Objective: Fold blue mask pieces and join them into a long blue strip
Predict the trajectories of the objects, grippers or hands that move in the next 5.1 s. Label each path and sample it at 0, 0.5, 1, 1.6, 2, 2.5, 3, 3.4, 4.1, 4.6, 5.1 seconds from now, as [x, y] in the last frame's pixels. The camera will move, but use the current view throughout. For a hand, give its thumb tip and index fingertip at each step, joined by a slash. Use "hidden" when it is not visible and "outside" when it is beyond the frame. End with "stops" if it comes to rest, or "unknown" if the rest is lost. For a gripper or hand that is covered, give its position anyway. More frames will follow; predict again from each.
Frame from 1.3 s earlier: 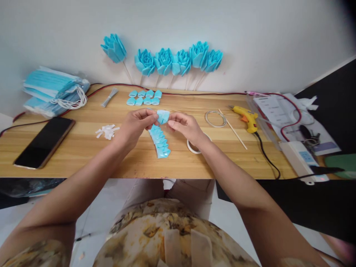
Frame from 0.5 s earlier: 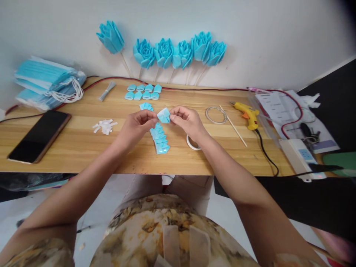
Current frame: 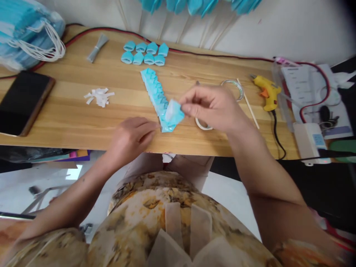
folded blue mask piece: [174, 113] [173, 139] [169, 136] [170, 133] [170, 133] [170, 133] [169, 134] [170, 135] [170, 135] [169, 134] [167, 135]
thin wooden stick: [248, 103] [248, 103] [248, 103] [248, 103] [248, 103] [248, 103] [248, 103] [258, 100] [300, 86] [224, 86] [190, 76]
right hand: [180, 108]/[180, 111] [178, 134]/[174, 138] [176, 130]/[174, 132] [177, 128]/[172, 127] [177, 127]/[172, 127] [176, 127]/[172, 127] [181, 126]/[171, 132] [237, 101]/[226, 96] [276, 87]/[282, 88] [192, 88]/[168, 117] [174, 94]/[171, 120]

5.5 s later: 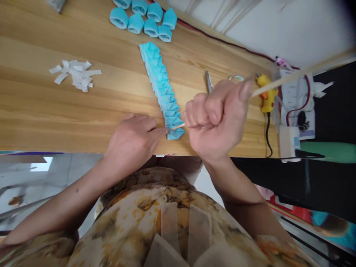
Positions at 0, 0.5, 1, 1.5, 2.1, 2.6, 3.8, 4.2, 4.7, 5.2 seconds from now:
thin wooden stick: [267, 88] [272, 90] [198, 122] [275, 87] [289, 115] [268, 92] [255, 80] [287, 87] [253, 77] [239, 70]

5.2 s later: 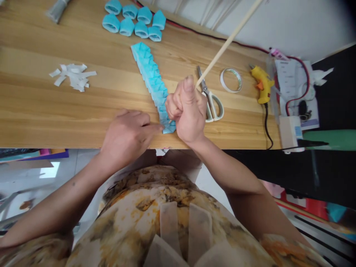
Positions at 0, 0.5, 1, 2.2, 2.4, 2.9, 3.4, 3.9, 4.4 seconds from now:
folded blue mask piece: [169, 128] [169, 129] [170, 127] [194, 121] [187, 122] [183, 133] [179, 131] [180, 132] [173, 131]
long blue strip of folded pieces: [154, 85] [154, 85] [154, 85] [168, 86] [167, 87] [163, 92] stops
thin wooden stick: [217, 58] hidden hidden hidden [304, 63] [280, 84] [336, 83] [281, 90] [258, 91]
left hand: [154, 128]/[160, 132] [152, 126]/[160, 127] [153, 126]/[160, 128] [151, 127]/[160, 126] [150, 127]/[160, 126] [163, 133]/[173, 135] [165, 132]/[171, 136] [166, 137]/[173, 137] [165, 133]/[165, 137]
right hand: [195, 67]/[182, 109] [214, 60]/[188, 109] [218, 56]/[190, 107] [273, 50]/[228, 99] [271, 51]/[219, 99] [241, 86]/[200, 117] [299, 55]/[240, 107] [263, 105]/[266, 96] [258, 99]/[254, 93]

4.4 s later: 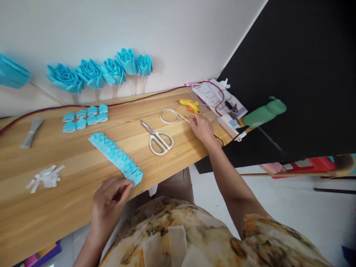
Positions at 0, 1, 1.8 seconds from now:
thin wooden stick: [185, 119] [183, 127] [183, 127]
right hand: [192, 120]/[190, 116] [149, 172]/[143, 177] [148, 172]/[140, 177]

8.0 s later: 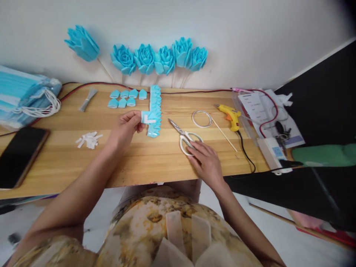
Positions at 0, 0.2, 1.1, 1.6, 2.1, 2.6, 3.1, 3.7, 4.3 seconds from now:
white-handled scissors: [186, 138] [195, 138] [195, 138] [193, 139] [192, 138] [196, 139] [196, 139] [197, 139] [193, 142]
folded blue mask piece with white tape: [149, 118] [148, 118] [157, 137] [159, 151] stops
left hand: [143, 116]/[143, 121] [142, 117]/[142, 121] [156, 132]/[153, 139] [166, 144]/[169, 144] [193, 161]/[194, 160] [192, 163]/[194, 160] [192, 163]/[194, 160] [192, 162]/[195, 161] [191, 158]/[191, 162]
right hand: [189, 156]/[186, 149] [196, 157]/[196, 151] [203, 142]/[199, 137] [190, 128]/[187, 128] [191, 127]/[188, 129] [202, 123]/[198, 125] [201, 124]/[199, 128] [206, 132]/[201, 127] [204, 140]/[196, 138]

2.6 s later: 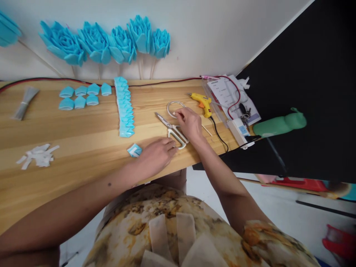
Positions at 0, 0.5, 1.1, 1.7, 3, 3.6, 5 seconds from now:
white-handled scissors: [173, 131] [173, 131] [174, 131] [171, 135] [165, 135] [169, 137] [166, 135]
right hand: [177, 113]/[174, 116] [177, 115]/[176, 120] [182, 122]/[177, 118] [182, 131]/[174, 130] [164, 126]/[163, 128] [179, 115]/[178, 117] [162, 123]/[162, 128]

